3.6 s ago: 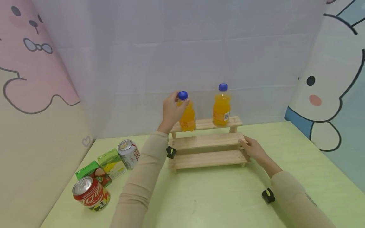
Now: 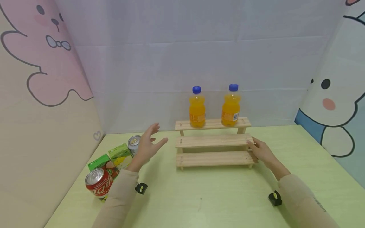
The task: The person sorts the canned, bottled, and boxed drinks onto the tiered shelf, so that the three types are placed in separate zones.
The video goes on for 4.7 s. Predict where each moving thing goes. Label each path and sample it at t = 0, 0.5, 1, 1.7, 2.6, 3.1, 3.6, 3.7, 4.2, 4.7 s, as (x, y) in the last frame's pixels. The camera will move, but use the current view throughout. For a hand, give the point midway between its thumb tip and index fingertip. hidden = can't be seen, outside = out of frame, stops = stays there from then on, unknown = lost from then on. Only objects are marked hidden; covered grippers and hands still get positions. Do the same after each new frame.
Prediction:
silver soda can: (135, 145) (135, 145) (135, 145) (141, 149) (148, 147) (148, 148) (148, 144) (148, 143) (149, 140) (151, 138)
left hand: (162, 131) (146, 131) (136, 135) (138, 142) (144, 139) (147, 141) (146, 137) (147, 136) (148, 133) (150, 131)

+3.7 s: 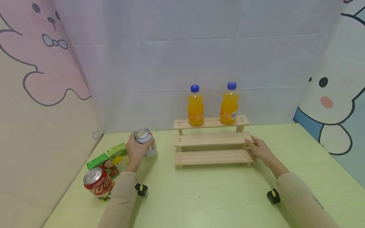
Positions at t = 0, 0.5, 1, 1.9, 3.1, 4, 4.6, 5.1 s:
silver soda can: (145, 142) (146, 139) (149, 137) (158, 136) (167, 135) (172, 135) (176, 134) (181, 135)
left hand: (145, 136) (147, 132) (149, 130) (157, 129) (167, 129) (171, 129) (175, 128) (181, 128)

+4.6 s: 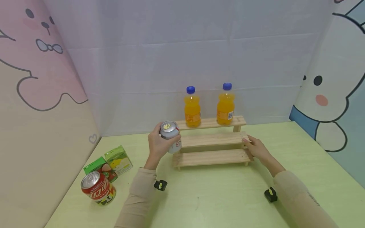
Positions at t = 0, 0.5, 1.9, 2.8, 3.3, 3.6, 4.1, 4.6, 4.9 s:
silver soda can: (171, 136) (176, 136) (188, 138) (195, 138) (198, 137) (200, 137) (205, 136) (210, 135) (213, 135)
left hand: (172, 130) (177, 129) (191, 130) (198, 130) (201, 130) (203, 129) (209, 129) (213, 128) (217, 128)

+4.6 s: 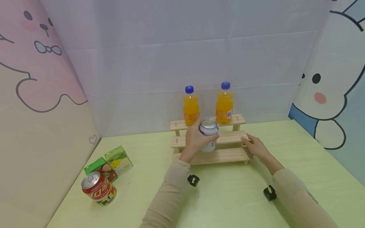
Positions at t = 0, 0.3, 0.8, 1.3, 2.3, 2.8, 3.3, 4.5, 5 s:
silver soda can: (209, 134) (212, 134) (218, 134) (223, 134) (230, 132) (229, 129) stops
left hand: (212, 127) (216, 127) (222, 127) (227, 126) (233, 124) (232, 120) (228, 119) (208, 134) (198, 139)

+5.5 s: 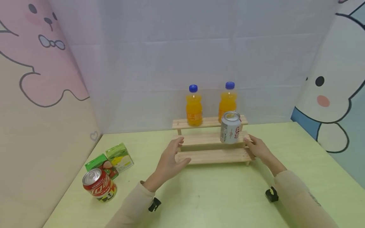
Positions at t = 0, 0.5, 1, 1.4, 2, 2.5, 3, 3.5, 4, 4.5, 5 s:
left hand: (186, 148) (170, 154) (154, 160) (137, 162) (114, 166) (104, 172) (97, 176) (98, 179) (98, 179) (99, 179) (103, 179)

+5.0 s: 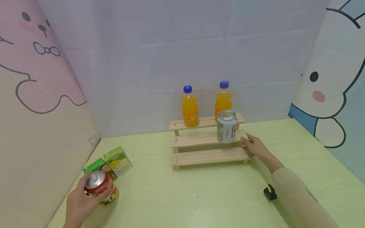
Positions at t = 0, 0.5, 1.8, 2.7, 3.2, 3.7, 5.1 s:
red cola can: (102, 187) (104, 182) (120, 165) (135, 156) (142, 151) (151, 146) (165, 139)
left hand: (101, 183) (104, 177) (118, 162) (133, 152) (141, 146) (151, 141) (165, 133)

